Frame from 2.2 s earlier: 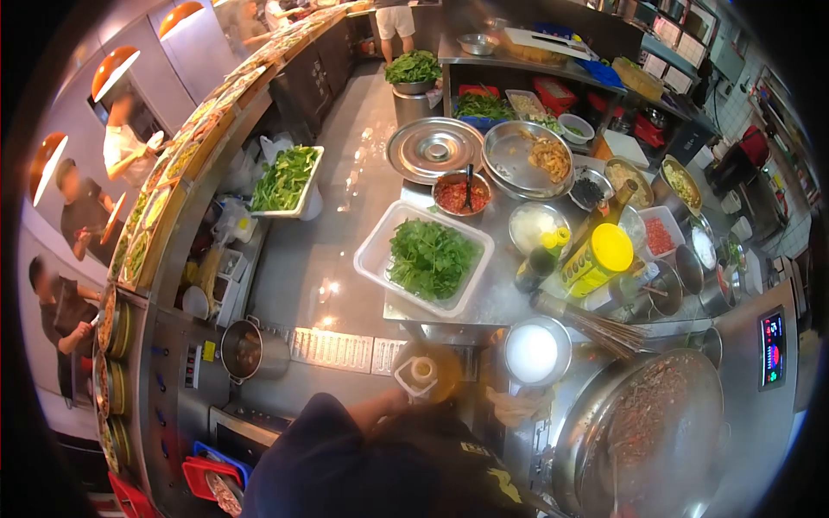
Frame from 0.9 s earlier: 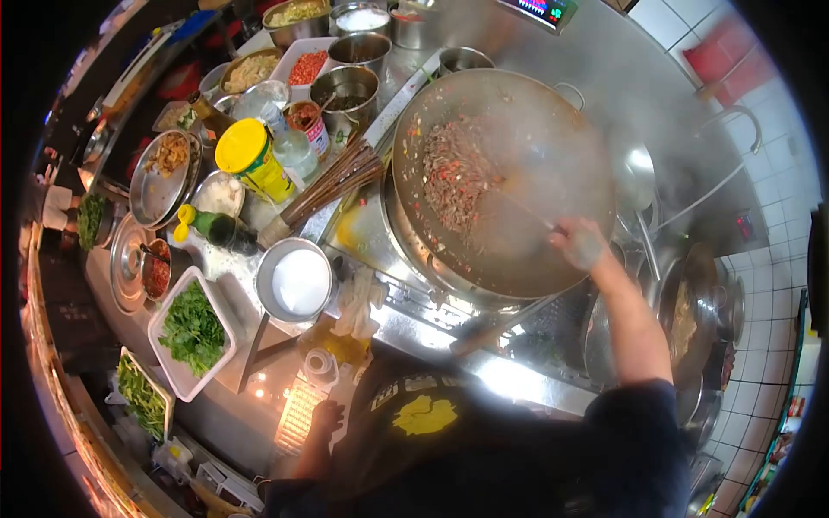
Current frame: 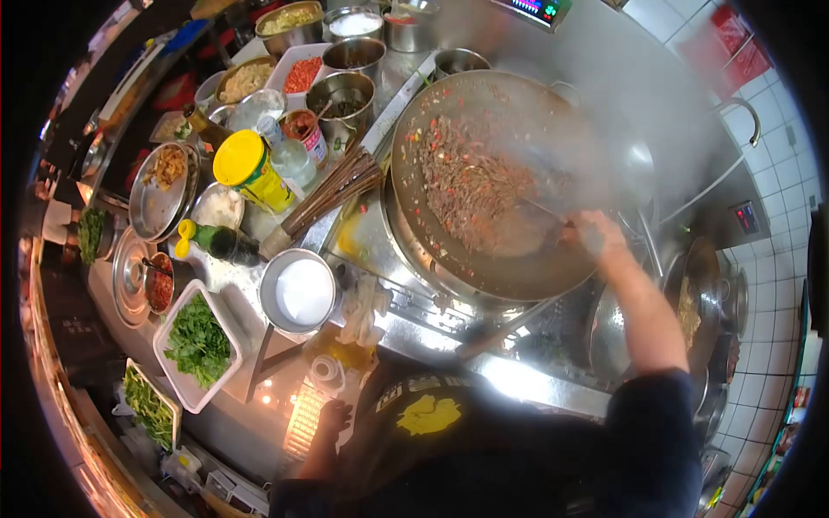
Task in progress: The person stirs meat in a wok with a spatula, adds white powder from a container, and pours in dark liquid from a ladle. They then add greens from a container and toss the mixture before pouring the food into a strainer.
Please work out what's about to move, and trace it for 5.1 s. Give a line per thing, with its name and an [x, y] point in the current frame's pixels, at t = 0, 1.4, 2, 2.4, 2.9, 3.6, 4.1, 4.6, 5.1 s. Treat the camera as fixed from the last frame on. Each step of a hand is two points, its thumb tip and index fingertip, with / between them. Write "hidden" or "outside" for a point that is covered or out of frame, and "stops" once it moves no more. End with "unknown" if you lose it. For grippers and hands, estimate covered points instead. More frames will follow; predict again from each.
left hand: [347, 406]/[346, 401] [333, 399]/[334, 393] [323, 390]/[323, 384] [326, 397]/[322, 389] [356, 364]/[357, 350] [563, 368]/[565, 358] [691, 453]/[682, 464] [530, 474]/[555, 456] [576, 488]/[575, 483]
right hand: [581, 230]/[582, 223] [474, 227]/[471, 216] [481, 224]/[479, 216] [466, 220]/[455, 211] [488, 246]/[483, 236] [583, 375]/[586, 361] [545, 414]/[538, 415] [476, 372]/[479, 372] [578, 391]/[576, 388]

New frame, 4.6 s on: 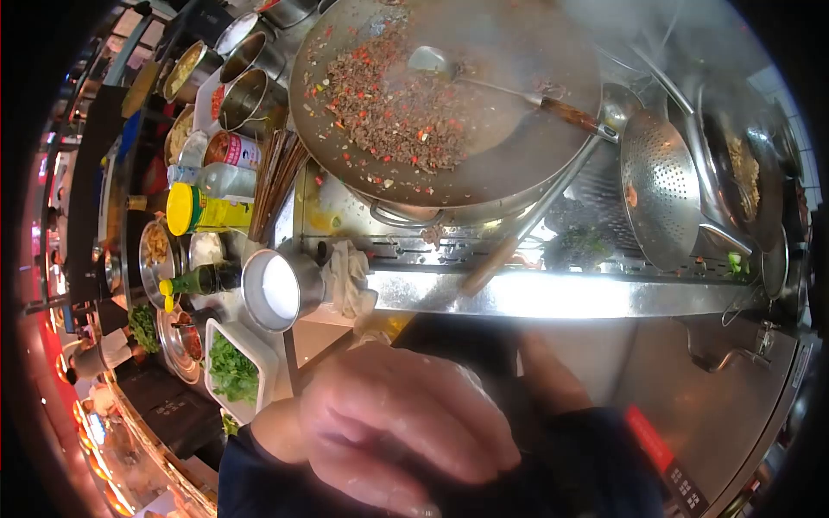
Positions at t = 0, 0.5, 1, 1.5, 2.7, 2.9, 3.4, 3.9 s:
metal spatula with wooden handle: [503, 91] [503, 91] [503, 91] [503, 91] [503, 91] [503, 91] [489, 74] [443, 105]
perforated metal strainer: [658, 189] [658, 189] [652, 190] [680, 215] [648, 216] [655, 205] stops
left hand: outside/[457, 497] outside [619, 325]/[614, 329] [561, 264]/[564, 226] [506, 322]/[505, 308] [424, 349]/[422, 345] [260, 400]/[273, 394] [261, 384]/[265, 379]
right hand: [519, 298]/[524, 296] [633, 295]/[631, 292] [703, 238]/[703, 230] [672, 329]/[670, 311] [659, 329]/[654, 324] [675, 299]/[678, 287] [585, 107]/[579, 92] [497, 130]/[508, 117]

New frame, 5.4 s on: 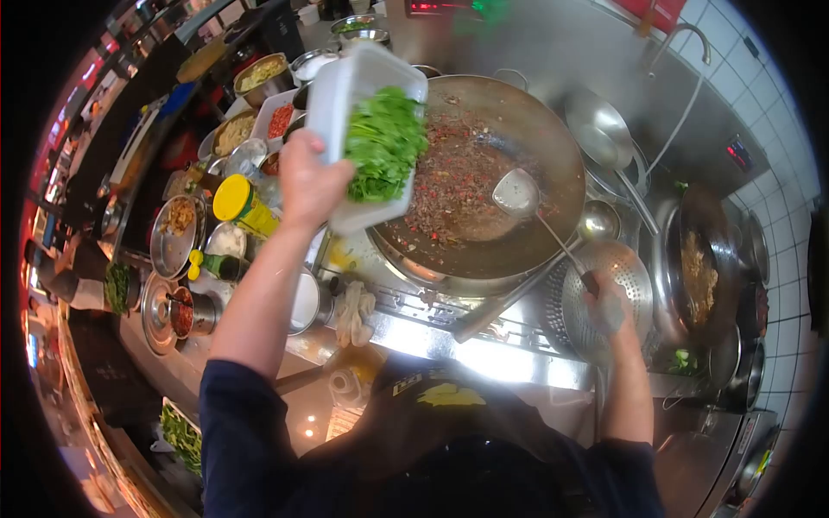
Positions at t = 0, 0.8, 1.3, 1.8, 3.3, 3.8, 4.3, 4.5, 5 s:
metal spatula with wooden handle: [547, 228] [536, 226] [535, 231] hidden [570, 217] [500, 176] [505, 167] [520, 168] [460, 199]
white plastic tub: [368, 136] [409, 133] [386, 103] [411, 48] [223, 375] [222, 367] stops
pile of leafy greens: [382, 142] [464, 199] [403, 182] stops
small clear plastic tray: hidden [411, 164] [408, 138] [496, 90] [225, 375] [226, 366] stops
left hand: [337, 165]/[323, 148] [385, 152]/[367, 140] [385, 135]/[353, 127] [377, 94]/[367, 65] [233, 406]/[231, 398] [232, 404]/[235, 401] [295, 432]/[308, 434] [339, 424]/[342, 428] [343, 420]/[344, 426]
right hand: [591, 293]/[594, 279] [540, 252]/[546, 222] [384, 151]/[383, 143] [535, 94]/[528, 96] [620, 236]/[629, 232] [537, 190]/[544, 189] [566, 180]/[566, 176] [549, 181]/[551, 176] [505, 213]/[512, 210]

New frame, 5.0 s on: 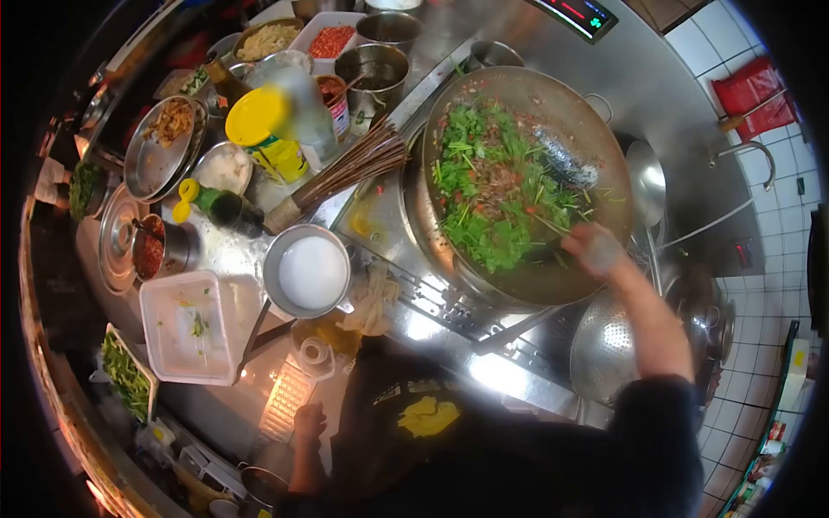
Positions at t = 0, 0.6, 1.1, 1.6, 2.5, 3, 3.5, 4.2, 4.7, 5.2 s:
metal spatula with wooden handle: [547, 223] [581, 211] [576, 189] [567, 175] [604, 236] [537, 205] [582, 269] [642, 205] [626, 235] [586, 199]
left hand: [319, 401]/[319, 408] [326, 395]/[321, 398] [321, 398]/[317, 400] [331, 389]/[327, 391] [449, 358]/[450, 353] [474, 367]/[476, 366] [440, 354]/[440, 354] [361, 380]/[352, 380] [346, 366]/[340, 370] [340, 371]/[332, 368]
right hand: [576, 250]/[579, 247] [625, 251]/[630, 251] [598, 216]/[601, 211] [601, 206]/[604, 206] [656, 263]/[660, 260] [546, 204]/[538, 213] [619, 312]/[622, 311] [669, 234]/[669, 230] [654, 259]/[655, 257] [642, 247]/[641, 240]

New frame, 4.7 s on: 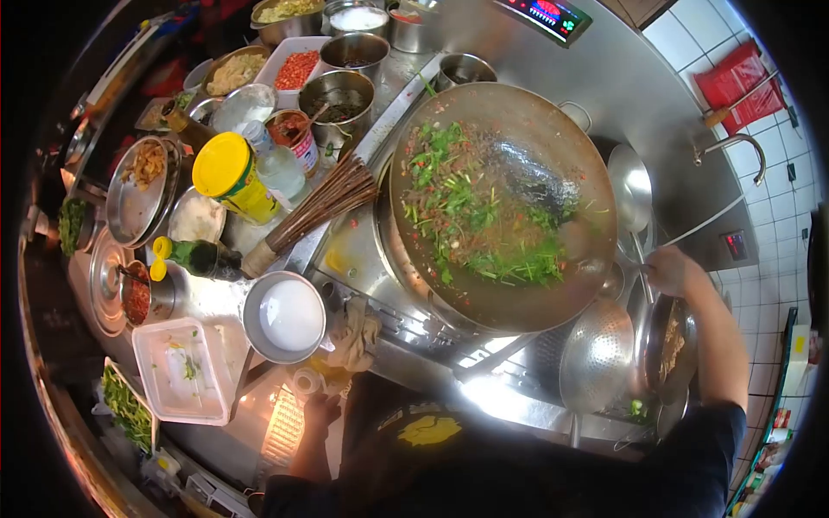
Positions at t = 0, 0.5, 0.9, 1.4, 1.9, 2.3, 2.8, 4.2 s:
large wok: [503, 206] [503, 206] [503, 206] [503, 206] [503, 206] [503, 206] [503, 206] [494, 262]
metal spatula with wooden handle: [609, 254] [562, 225] [510, 233] [602, 235] [587, 286] [546, 222] [549, 189] [681, 289]
pile of leafy greens: [479, 214] [479, 214] [479, 214] [479, 214] [479, 214] [479, 214] [479, 214] [550, 305]
left hand: [337, 397]/[331, 401] [332, 401]/[324, 398] [334, 414]/[326, 412] [324, 408]/[317, 411] [322, 416]/[317, 418] [315, 419]/[309, 425] [320, 430]/[310, 423] [443, 429]/[441, 392]
right hand: [640, 275]/[641, 272] [624, 269]/[624, 261] [535, 264]/[537, 270] [633, 268]/[634, 262] [608, 308]/[613, 301] [564, 244]/[563, 231] [572, 231]/[561, 207] [651, 348]/[657, 325]

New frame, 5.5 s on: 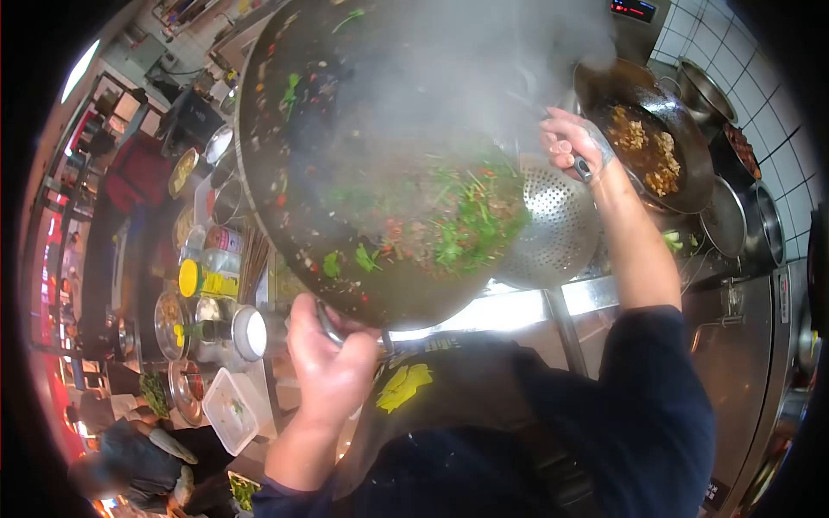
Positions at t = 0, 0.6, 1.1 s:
large wok: [389, 149] [508, 119] [372, 119]
metal spatula with wooden handle: [538, 114] [585, 130] hidden
pile of leafy greens: [460, 218] [565, 214] [565, 214]
left hand: [360, 331]/[348, 302] [467, 284]/[443, 245] [283, 302]/[268, 243]
right hand: [545, 126]/[546, 109] [594, 131]/[590, 119] [547, 125]/[539, 101]

